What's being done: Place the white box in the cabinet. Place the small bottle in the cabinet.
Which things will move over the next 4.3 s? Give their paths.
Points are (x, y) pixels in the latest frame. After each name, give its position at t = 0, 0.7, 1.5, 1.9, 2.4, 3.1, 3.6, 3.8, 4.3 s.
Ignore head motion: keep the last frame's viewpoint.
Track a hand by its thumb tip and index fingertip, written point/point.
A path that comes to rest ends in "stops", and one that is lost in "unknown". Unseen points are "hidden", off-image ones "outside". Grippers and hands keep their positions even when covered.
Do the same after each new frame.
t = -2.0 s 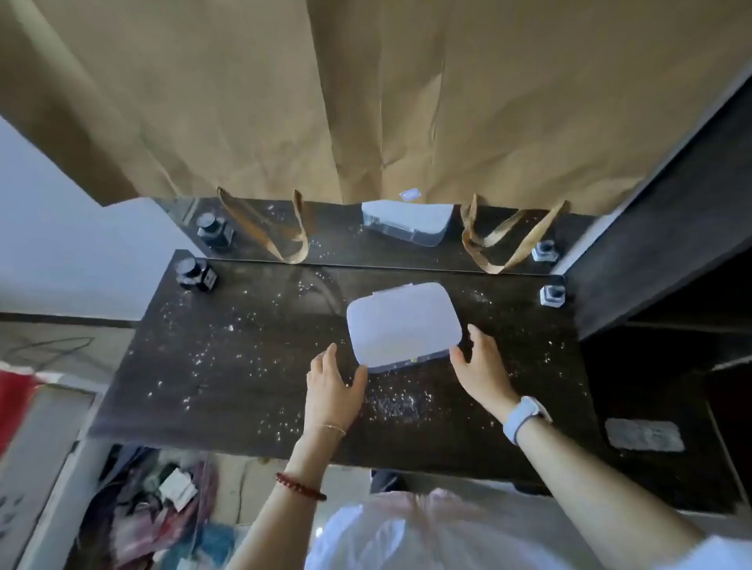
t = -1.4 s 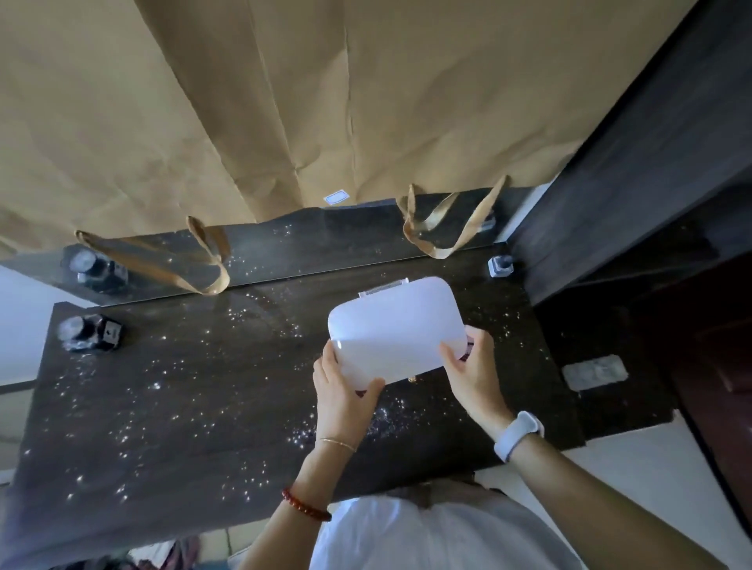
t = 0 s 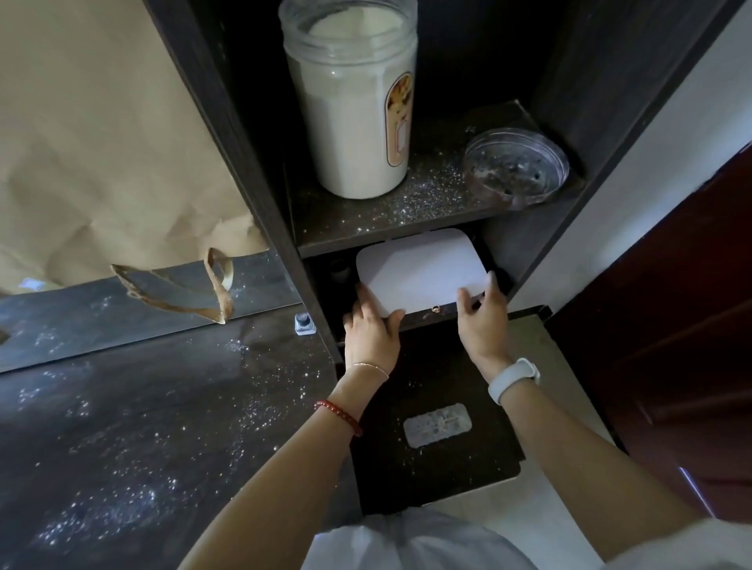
small clear bottle with black cap: (304, 323) (304, 323) (330, 381) (427, 282) (425, 269) stops
flat clear plastic case: (437, 425) (437, 425) (437, 425) (437, 425) (437, 425) (423, 425) (357, 338) (346, 326) (345, 313)
left hand: (397, 306)/(354, 281) (226, 428)/(210, 398) (264, 394)/(251, 354) (325, 334)/(309, 299) (356, 410)/(332, 369) (360, 443)/(339, 405) (357, 444)/(341, 408) (354, 446)/(341, 412) (355, 444)/(342, 401)
right hand: (461, 288)/(490, 269) (269, 374)/(265, 356) (319, 390)/(325, 356) (414, 288)/(429, 261) (435, 375)/(436, 350) (434, 441)/(434, 406) (353, 353)/(372, 340) (338, 359)/(351, 330) (364, 354)/(352, 336)

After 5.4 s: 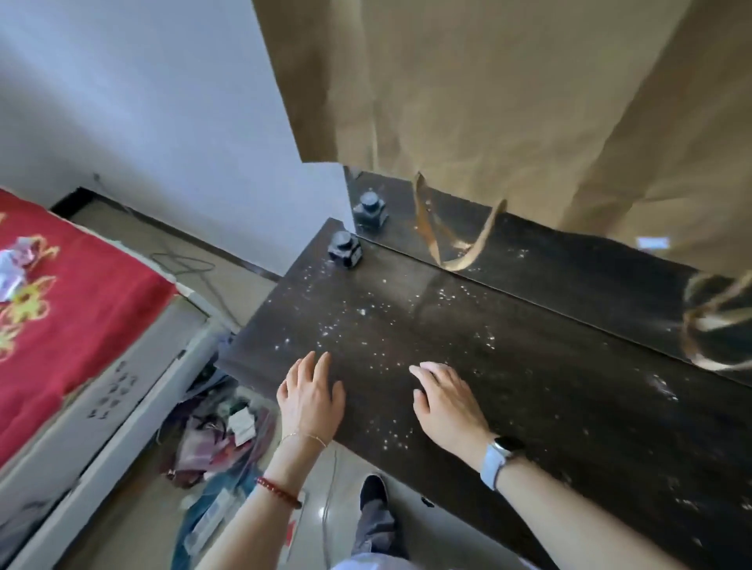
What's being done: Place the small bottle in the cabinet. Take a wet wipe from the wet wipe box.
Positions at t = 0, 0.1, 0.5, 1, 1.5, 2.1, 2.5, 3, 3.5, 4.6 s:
black ink bottle: (344, 249) (344, 249) (344, 249) (374, 310) (742, 492) outside outside outside outside hidden
left hand: (338, 379)/(323, 350) (311, 350)/(291, 321) (301, 341)/(279, 314) (309, 334)/(291, 315) (657, 431)/(628, 393) outside outside outside outside unknown
right hand: (417, 388)/(411, 370) (373, 345)/(374, 318) (337, 260)/(350, 225) (357, 319)/(380, 289) (707, 496)/outside outside outside outside outside unknown

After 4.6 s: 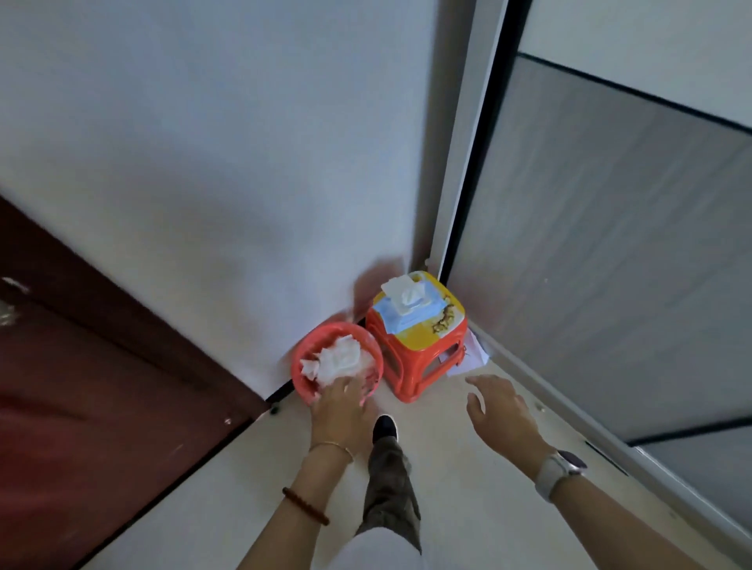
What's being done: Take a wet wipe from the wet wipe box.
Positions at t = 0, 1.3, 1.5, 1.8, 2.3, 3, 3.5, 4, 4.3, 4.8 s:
white wet wipe: hidden (409, 284) (416, 285) (408, 290) (407, 288) (413, 291) (408, 290) (408, 284) (407, 285) (383, 288)
left hand: (369, 396)/(362, 385) (401, 293)/(397, 287) (410, 293)/(410, 280) (400, 285)/(398, 288) (401, 284)/(399, 284) (410, 289)/(409, 291) (390, 276)/(393, 276) (398, 272)/(398, 278) (394, 282)/(397, 288) (346, 291)/(349, 291)
right hand: (470, 401)/(466, 400) (418, 286)/(418, 287) (424, 288)/(423, 286) (426, 292)/(420, 288) (416, 285)/(417, 285) (418, 288)/(413, 288) (427, 294)/(425, 297) (413, 286)/(411, 290) (415, 289)/(419, 292) (423, 287)/(424, 290)

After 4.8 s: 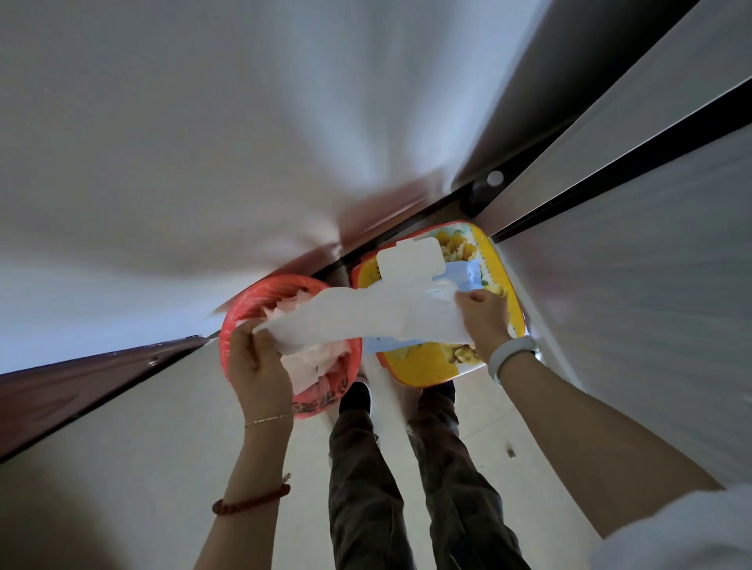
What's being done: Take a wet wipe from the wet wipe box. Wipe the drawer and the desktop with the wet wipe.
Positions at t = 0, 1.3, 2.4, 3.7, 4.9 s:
white wet wipe: (358, 315) outside hidden outside outside
right hand: (459, 292)/(457, 304) outside unknown

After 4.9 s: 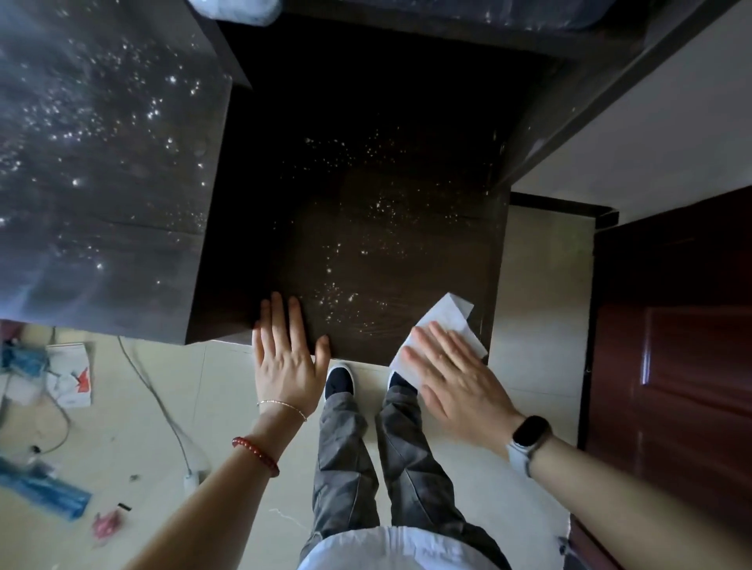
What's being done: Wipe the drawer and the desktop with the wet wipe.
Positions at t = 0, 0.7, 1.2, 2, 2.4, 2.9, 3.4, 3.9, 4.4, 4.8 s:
white wet wipe: (442, 334) (457, 211) (472, 203) (484, 195) (483, 148) (478, 155) (489, 134) (393, 160) (345, 147) (329, 182)
left hand: (319, 333)/(286, 298) (318, 334)/(288, 301) (323, 287)/(296, 259) stops
right hand: (424, 375)/(408, 338) (429, 235)/(439, 196) (438, 236)/(442, 211) (431, 197)/(469, 171) (444, 136)/(489, 127) (440, 161)/(470, 136) (447, 129)/(483, 102) (376, 198)/(367, 145) (326, 186)/(306, 144) (321, 226)/(291, 192)

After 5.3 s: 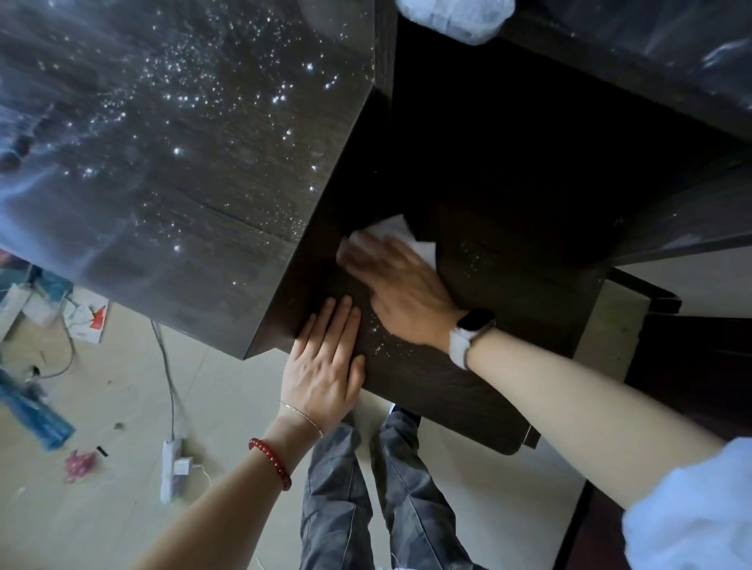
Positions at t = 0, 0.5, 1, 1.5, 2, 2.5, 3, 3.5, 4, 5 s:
white wet wipe: (397, 241) (408, 218) (390, 269) (488, 238) (507, 239) (365, 306) (319, 358) (430, 411) (458, 388) (63, 321)
left hand: (359, 347)/(349, 306) (351, 364)/(343, 322) (329, 388)/(322, 340) (360, 367)/(345, 323) (360, 368)/(347, 320) (270, 390)/(267, 341) (237, 402)/(243, 349) (279, 397)/(290, 344) (284, 405)/(286, 348) outside
right hand: (372, 286)/(343, 253) (372, 256)/(367, 207) (360, 314)/(347, 267) (441, 260)/(459, 219) (456, 254)/(481, 215) (326, 336)/(337, 286) (307, 397)/(297, 340) (398, 429)/(433, 388) (432, 413)/(438, 355) (82, 329)/(75, 279)

